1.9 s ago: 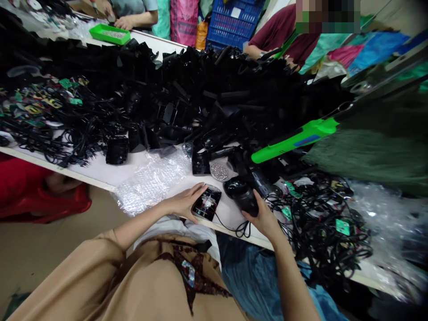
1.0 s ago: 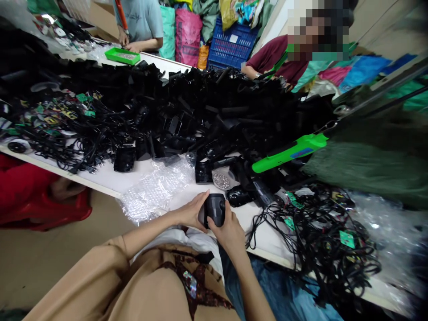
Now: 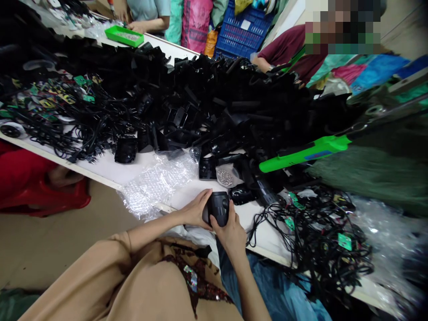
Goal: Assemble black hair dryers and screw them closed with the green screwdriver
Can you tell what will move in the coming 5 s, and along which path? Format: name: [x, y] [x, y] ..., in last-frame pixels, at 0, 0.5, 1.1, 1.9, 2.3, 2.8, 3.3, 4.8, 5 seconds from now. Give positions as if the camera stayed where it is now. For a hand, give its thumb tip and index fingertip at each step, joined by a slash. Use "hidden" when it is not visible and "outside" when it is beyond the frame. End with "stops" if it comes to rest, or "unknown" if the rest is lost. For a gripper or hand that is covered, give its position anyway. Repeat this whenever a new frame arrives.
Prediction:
black hair dryer body with motor and cord: [207, 213] [207, 213] [207, 214] [207, 215] [208, 212] [212, 213] stops
right hand: [215, 215]/[233, 201] [215, 215]/[231, 200] [215, 214]/[230, 199] [215, 215]/[231, 199] [216, 218]/[230, 198] [220, 223]/[229, 200] [221, 224]/[228, 201] [215, 216]/[219, 193] [214, 216]/[218, 193]

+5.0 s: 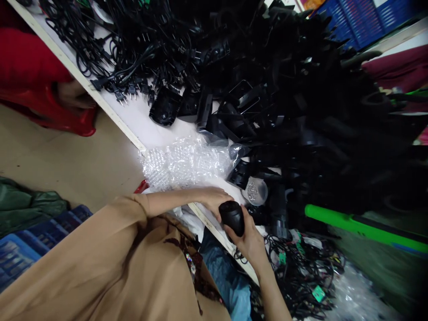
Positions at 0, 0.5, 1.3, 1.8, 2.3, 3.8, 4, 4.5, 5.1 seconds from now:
black hair dryer cover shell: [232, 217] [227, 218] [223, 217] [227, 213] [224, 210] [254, 215] [264, 222] [250, 221] [250, 221]
black hair dryer body with motor and cord: [227, 220] [224, 223] [225, 228] [233, 228] [231, 226] [239, 215] [240, 218] [237, 216] [234, 211]
left hand: [220, 224]/[233, 209] [231, 231]/[229, 207] [222, 232]/[233, 205] [236, 219]/[235, 204] [238, 212]/[238, 206] [225, 228]/[243, 190] [222, 235]/[249, 206] [221, 236]/[234, 220] [221, 230]/[230, 223]
right hand: [227, 224]/[242, 204] [220, 225]/[239, 209] [227, 241]/[249, 222] [238, 238]/[254, 223] [267, 246]/[264, 237] [265, 239]/[259, 225] [265, 240]/[286, 238] [248, 242]/[247, 232] [238, 229]/[230, 222]

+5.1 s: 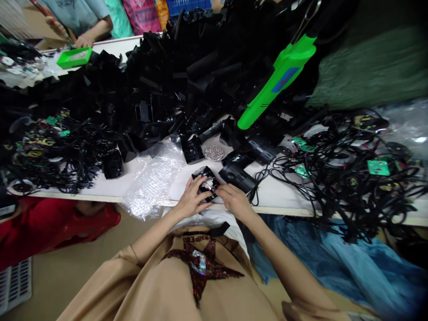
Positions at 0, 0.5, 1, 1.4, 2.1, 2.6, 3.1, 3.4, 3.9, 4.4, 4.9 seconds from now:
black hair dryer cover shell: [237, 178] [237, 178] [237, 178] [237, 178] [237, 178] [237, 178] [237, 178] [237, 178] [235, 173] [239, 173] [217, 178]
left hand: [210, 205]/[212, 194] [210, 203]/[213, 194] [209, 202]/[213, 194] [209, 203]/[212, 194] [209, 202]/[211, 195] [210, 202]/[212, 195] [210, 202]/[212, 194] [210, 203]/[212, 194] [208, 206]/[197, 180] [209, 207]/[192, 171] [209, 207]/[185, 169]
right hand: [221, 193]/[213, 193] [228, 198]/[227, 194] [222, 191]/[219, 191] [225, 191]/[221, 190] [216, 184]/[216, 188] [222, 192]/[219, 190] [226, 194]/[219, 189] [224, 197]/[221, 193] [236, 186]/[242, 164] [243, 187]/[247, 163] [214, 190]/[223, 164]

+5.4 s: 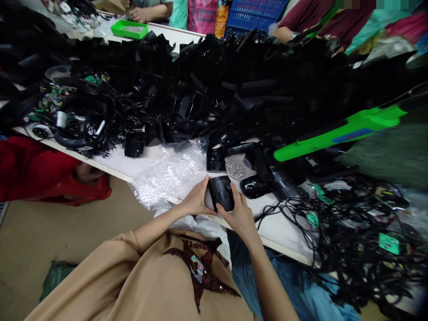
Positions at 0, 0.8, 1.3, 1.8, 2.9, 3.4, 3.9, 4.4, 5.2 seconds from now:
black hair dryer cover shell: [222, 193] [221, 194] [221, 195] [226, 193] [229, 194] [228, 191] [230, 196] [237, 202] [234, 205]
black hair dryer body with motor and cord: [212, 196] [212, 197] [214, 199] [223, 200] [228, 199] [228, 197] [231, 194] [238, 209] [233, 211]
left hand: [218, 218]/[207, 173] [217, 217]/[208, 175] [218, 213]/[219, 180] [229, 202]/[234, 190] [236, 198]/[235, 186] [232, 199]/[235, 187] [236, 213]/[226, 185] [243, 229]/[235, 186] [237, 226]/[247, 195]
right hand: [219, 204]/[232, 183] [213, 210]/[232, 186] [214, 209]/[232, 186] [237, 211]/[238, 204] [240, 209]/[233, 206] [234, 203]/[231, 200] [229, 219]/[237, 194] [230, 224]/[247, 194] [230, 218]/[245, 193]

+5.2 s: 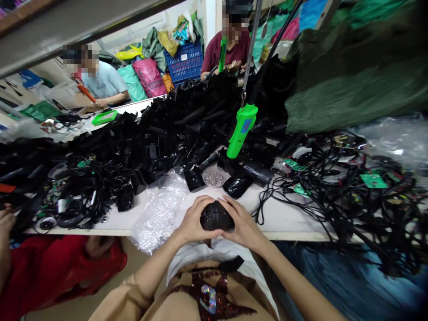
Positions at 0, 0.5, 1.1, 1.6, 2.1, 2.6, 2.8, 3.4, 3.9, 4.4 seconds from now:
black hair dryer cover shell: [218, 215] [220, 216] [221, 210] [222, 212] [221, 211] [214, 205] [215, 210] [220, 215] [221, 214] [222, 209]
black hair dryer body with motor and cord: [215, 220] [218, 221] [220, 216] [224, 218] [223, 218] [212, 212] [212, 216] [219, 223] [219, 221] [227, 217]
left hand: [221, 233]/[216, 200] [228, 231]/[224, 199] [229, 234]/[218, 195] [232, 237]/[222, 198] [232, 233]/[221, 199] [208, 206]/[204, 193] [205, 211]/[200, 194] [219, 230]/[213, 203] [222, 221]/[216, 200] [233, 230]/[217, 190]
right hand: [221, 229]/[218, 200] [220, 228]/[220, 200] [222, 230]/[224, 199] [223, 231]/[226, 201] [221, 231]/[223, 200] [218, 224]/[220, 194] [223, 231]/[222, 202] [227, 234]/[225, 203] [224, 232]/[223, 203] [228, 228]/[232, 199]

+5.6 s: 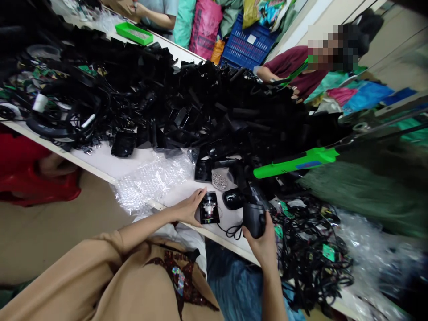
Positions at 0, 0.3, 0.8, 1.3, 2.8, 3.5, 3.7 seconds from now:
black hair dryer cover shell: [254, 218] [248, 224] [251, 227] stops
left hand: [203, 231]/[205, 188] [201, 233]/[201, 188] [204, 230]/[205, 187] [201, 217]/[209, 180] [203, 194]/[202, 195] stops
right hand: [242, 225]/[266, 211] [243, 229]/[257, 214] [216, 203]/[212, 204] [218, 198]/[216, 200] stops

